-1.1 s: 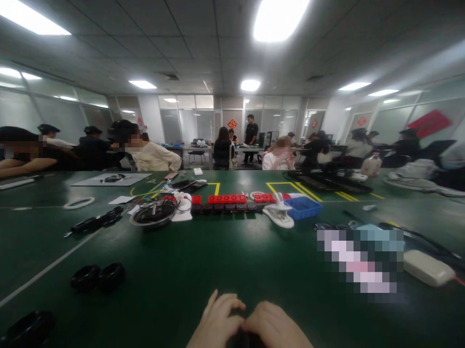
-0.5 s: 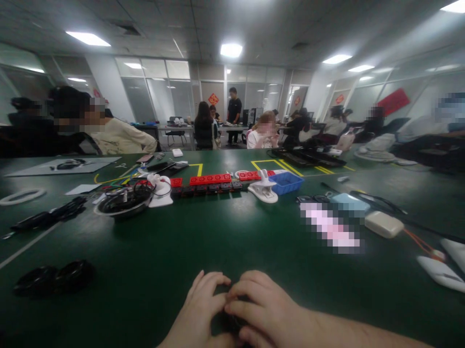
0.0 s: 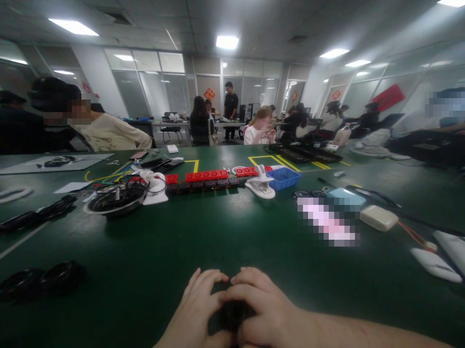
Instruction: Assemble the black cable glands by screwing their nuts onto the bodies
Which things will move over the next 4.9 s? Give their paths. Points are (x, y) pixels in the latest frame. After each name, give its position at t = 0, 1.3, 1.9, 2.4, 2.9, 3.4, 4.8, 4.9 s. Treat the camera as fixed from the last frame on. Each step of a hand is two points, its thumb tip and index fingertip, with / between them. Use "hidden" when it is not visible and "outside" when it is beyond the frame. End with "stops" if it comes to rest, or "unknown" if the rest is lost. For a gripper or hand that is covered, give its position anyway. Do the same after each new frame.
black cable gland nut: (235, 313) (232, 320) (235, 320) (230, 317) (234, 317) (235, 316) (231, 324) (231, 325)
left hand: (227, 333)/(238, 295) (228, 332)/(235, 301) (229, 333)/(235, 302) (225, 326)/(236, 300) (233, 334)/(237, 305) (237, 333)/(236, 305) (233, 334)/(237, 303) (234, 336)/(237, 303)
right hand: outside/(240, 343) (241, 335)/(222, 308) (234, 347)/(226, 309) outside/(226, 340) (242, 326)/(243, 323) outside/(239, 303) (243, 342)/(220, 312) (245, 341)/(219, 314)

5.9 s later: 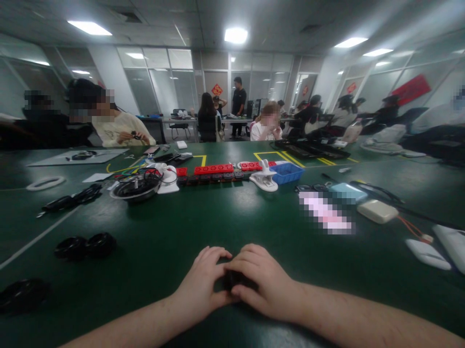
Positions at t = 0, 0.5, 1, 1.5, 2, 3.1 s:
right hand: (235, 290)/(226, 270) (234, 290)/(232, 273) (236, 293)/(226, 273) (236, 321)/(225, 297) (246, 305)/(244, 299) (229, 300)/(238, 270)

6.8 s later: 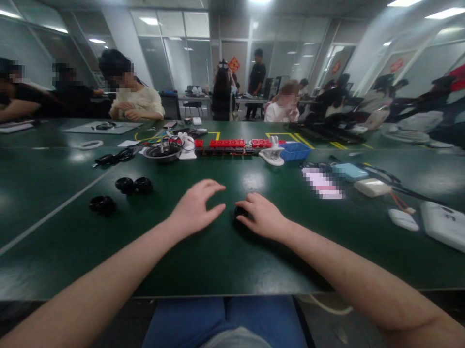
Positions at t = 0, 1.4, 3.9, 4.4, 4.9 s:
left hand: (225, 208)/(225, 194) (241, 222)/(242, 213) unknown

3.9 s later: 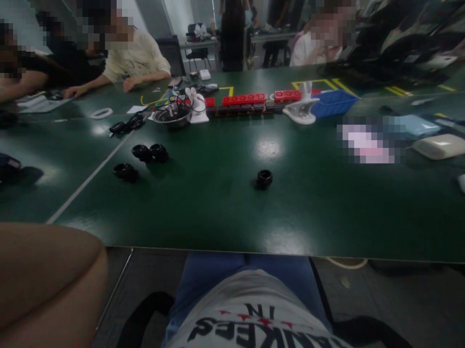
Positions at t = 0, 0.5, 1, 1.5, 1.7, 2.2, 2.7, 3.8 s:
black cable gland nut: (264, 177) (264, 177) (264, 177) (254, 181) (253, 176) stops
black cable gland body: (263, 184) (263, 184) (263, 184) (249, 183) stops

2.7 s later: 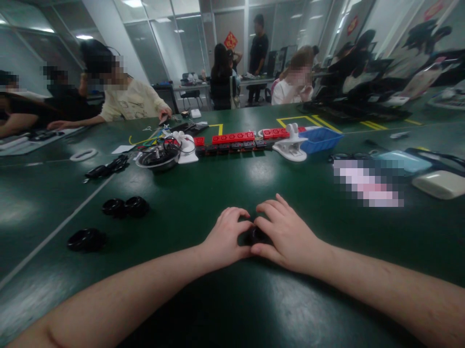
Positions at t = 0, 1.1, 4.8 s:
left hand: (255, 248)/(253, 232) (257, 251)/(254, 234) (260, 230)/(256, 201)
right hand: (248, 249)/(255, 228) (252, 244)/(249, 233) (270, 203)/(272, 195)

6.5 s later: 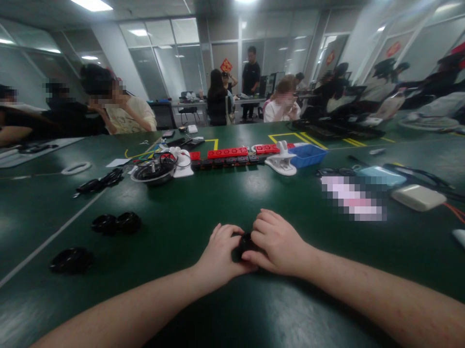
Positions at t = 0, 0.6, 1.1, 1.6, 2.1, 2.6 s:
black cable gland nut: (247, 244) (249, 234) (250, 238) (253, 251) (251, 248) (248, 251)
left hand: (252, 266)/(250, 247) (254, 269)/(250, 248) (252, 279)/(251, 244) (249, 270)/(252, 246) (245, 262)/(247, 248) (246, 264)/(248, 249)
right hand: (242, 254)/(254, 246) (250, 240)/(254, 234) (250, 250)/(246, 234) (252, 263)/(244, 249) (257, 258)/(250, 245) (250, 258)/(246, 248)

